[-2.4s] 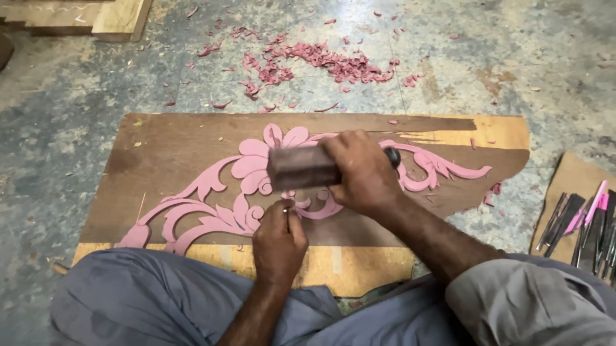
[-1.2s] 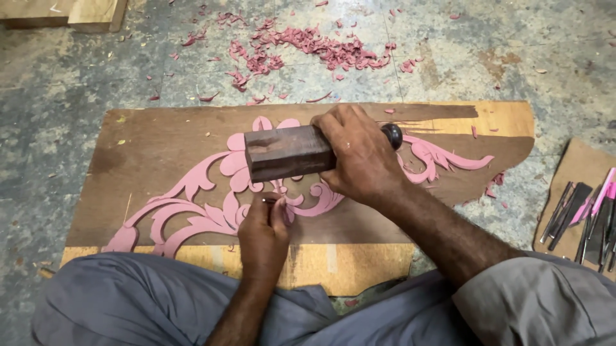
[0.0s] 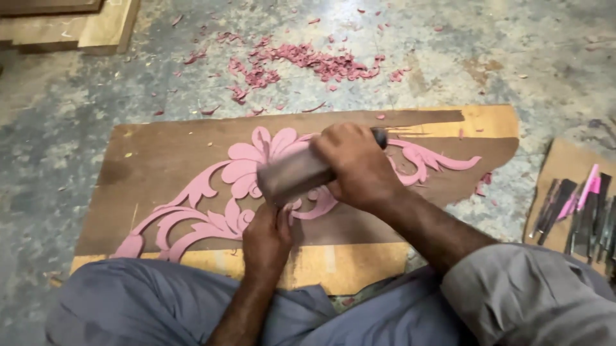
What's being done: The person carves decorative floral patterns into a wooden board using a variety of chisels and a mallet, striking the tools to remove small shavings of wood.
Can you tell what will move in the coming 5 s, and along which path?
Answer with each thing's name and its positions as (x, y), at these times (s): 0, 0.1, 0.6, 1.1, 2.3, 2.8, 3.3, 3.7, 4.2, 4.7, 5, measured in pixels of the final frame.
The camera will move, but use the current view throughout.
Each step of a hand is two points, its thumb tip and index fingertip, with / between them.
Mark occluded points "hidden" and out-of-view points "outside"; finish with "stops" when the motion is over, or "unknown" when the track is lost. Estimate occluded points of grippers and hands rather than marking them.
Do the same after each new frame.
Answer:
dark wooden mallet: (313, 167) (315, 172) (313, 163) (347, 168) (356, 161) (356, 161) (356, 161) (356, 161) (332, 154) (282, 143) (299, 167)
thin metal chisel: (280, 209) (281, 208) (287, 207) (252, 195) outside hidden hidden hidden hidden hidden hidden
dark metal gouge: hidden hidden hidden hidden hidden (550, 212) (467, 161) (273, 206) (244, 202) (258, 205) (278, 205)
left hand: (287, 208)/(282, 205) (287, 210)/(281, 203) (293, 213)/(287, 205) (254, 190)/(260, 192) unknown
right hand: (328, 175)/(312, 144) (334, 176)/(312, 147) (330, 182)/(313, 144) (354, 184)/(354, 164) (584, 220)/(581, 215) (523, 224)/(527, 220) (495, 182)/(494, 189) (291, 192)/(298, 181) (346, 175)/(353, 149) (300, 167)/(300, 122) (320, 176)/(304, 140)

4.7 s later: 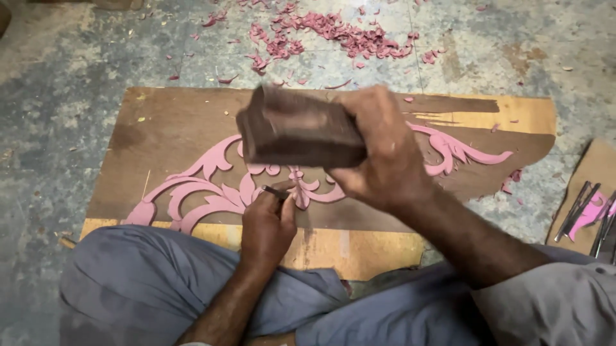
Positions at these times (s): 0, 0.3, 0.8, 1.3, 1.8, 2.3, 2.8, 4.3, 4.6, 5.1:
dark wooden mallet: (318, 132) (333, 159) (348, 154) (336, 156) (339, 138) (346, 141) (337, 124) (324, 162) (340, 136) (340, 144)
dark metal gouge: (275, 192) (296, 194) (305, 194) (280, 196) (290, 188) (275, 179) (261, 184) hidden (284, 188) (293, 189)
left hand: (292, 197)/(289, 192) (298, 203)/(295, 199) (308, 198)/(305, 191) (296, 195)/(292, 200) (302, 191)/(300, 186) (292, 182)/(289, 177) (279, 183)/(280, 174) (299, 193)/(299, 189) (299, 192)/(296, 188) (304, 194)/(302, 189)
right hand: (328, 157)/(335, 107) (349, 167)/(336, 127) (358, 163)/(346, 120) (352, 163)/(338, 124) (353, 152)/(352, 106) (360, 162)/(351, 118) (347, 154)/(352, 104) (337, 152)/(311, 126) (351, 161)/(346, 101) (350, 159)/(341, 112)

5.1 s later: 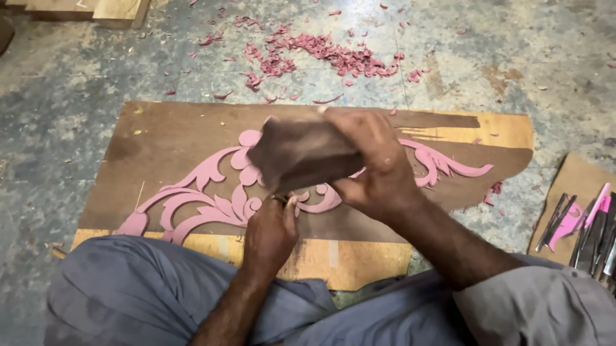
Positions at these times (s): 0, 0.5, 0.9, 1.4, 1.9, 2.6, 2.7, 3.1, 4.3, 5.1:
dark wooden mallet: (318, 152) (325, 147) (309, 173) (404, 113) (474, 100) (514, 107) (510, 108) (491, 74) (510, 100) (510, 100)
dark metal gouge: (280, 199) (280, 201) (294, 210) (313, 223) (189, 174) (228, 190) (241, 198) (264, 187) (269, 192) (276, 195)
left hand: (291, 204)/(290, 200) (295, 205)/(291, 200) (298, 211)/(295, 203) (311, 225)/(310, 219) (189, 161)/(202, 164) (241, 175)/(241, 174) (253, 185)/(250, 183) (267, 220)/(259, 204) (266, 220)/(264, 202) (274, 220)/(271, 207)
right hand: (331, 168)/(321, 124) (346, 160)/(333, 111) (330, 173)/(312, 136) (398, 140)/(404, 102) (457, 127)/(480, 107) (497, 115)/(525, 110) (500, 110)/(527, 103) (460, 93)/(469, 87) (378, 176)/(380, 167) (368, 177)/(358, 142)

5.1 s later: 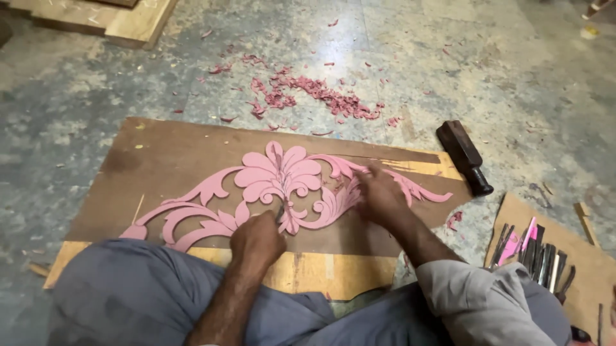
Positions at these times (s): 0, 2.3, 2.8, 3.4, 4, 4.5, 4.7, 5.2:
wooden-handled flat chisel: hidden hidden (482, 284) (280, 284) (286, 273) (284, 272) (284, 271) (283, 287)
left hand: (278, 235)/(274, 224) (234, 204)/(206, 192) (237, 206)/(209, 193) (284, 252)/(281, 261) (291, 246)/(283, 252) (295, 236)/(293, 251) (293, 235)/(292, 250) (289, 245)/(286, 255)

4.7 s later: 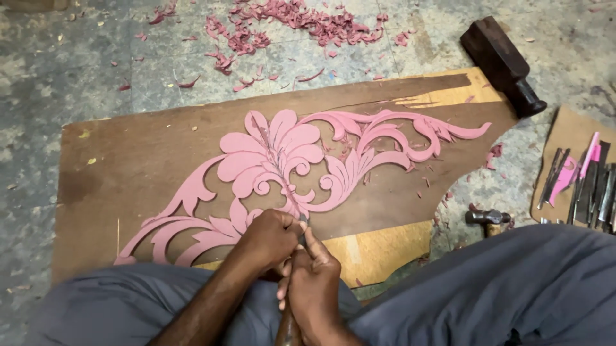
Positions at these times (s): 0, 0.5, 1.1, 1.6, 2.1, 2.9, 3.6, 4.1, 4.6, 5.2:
wooden-handled flat chisel: (295, 274) (297, 290) (295, 285) (290, 288) (290, 289) (283, 287) (287, 286) (292, 282) (288, 271) (290, 277)
left hand: (298, 227)/(299, 246) (296, 234)/(295, 246) (297, 232)/(297, 248) (294, 241)/(290, 255) (294, 238)/(292, 255) (290, 233)/(294, 247) (296, 230)/(295, 248) (296, 233)/(297, 246) (285, 224)/(292, 234) (290, 229)/(292, 241)
right hand: (298, 252)/(301, 226) (297, 258)/(289, 233) (295, 254)/(290, 230) (294, 265)/(293, 238) (292, 261)/(296, 236) (289, 257)/(290, 229) (293, 253)/(295, 230) (296, 256)/(299, 230) (289, 246)/(293, 218) (293, 250)/(299, 224)

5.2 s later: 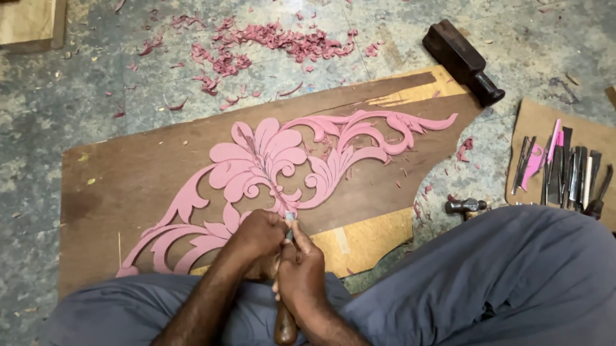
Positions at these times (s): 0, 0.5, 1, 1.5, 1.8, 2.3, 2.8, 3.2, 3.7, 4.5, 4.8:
wooden-handled flat chisel: (287, 275) (288, 276) (284, 271) (316, 275) (336, 249) (341, 221) (339, 223) (315, 267) (283, 275) (282, 269) (284, 267)
brown plywood board: (257, 192) (257, 192) (257, 192) (257, 192) (259, 206) (263, 201) (261, 200) (259, 193) stops
left hand: (284, 230)/(287, 241) (284, 230)/(287, 240) (283, 224)/(289, 230) (288, 218)/(272, 216) (300, 246)/(275, 215) (297, 231)/(274, 214) (287, 224)/(273, 207) (294, 206)/(277, 178) (290, 221)/(288, 222) (289, 217)/(287, 218) (290, 214)/(286, 215)
right hand: (288, 249)/(293, 224) (287, 250)/(291, 223) (285, 243)/(284, 219) (316, 244)/(315, 230) (334, 225)/(331, 228) (339, 195)/(336, 198) (336, 209)/(326, 219) (315, 247)/(307, 239) (278, 260)/(296, 236) (278, 257)/(295, 226) (280, 253)/(295, 225)

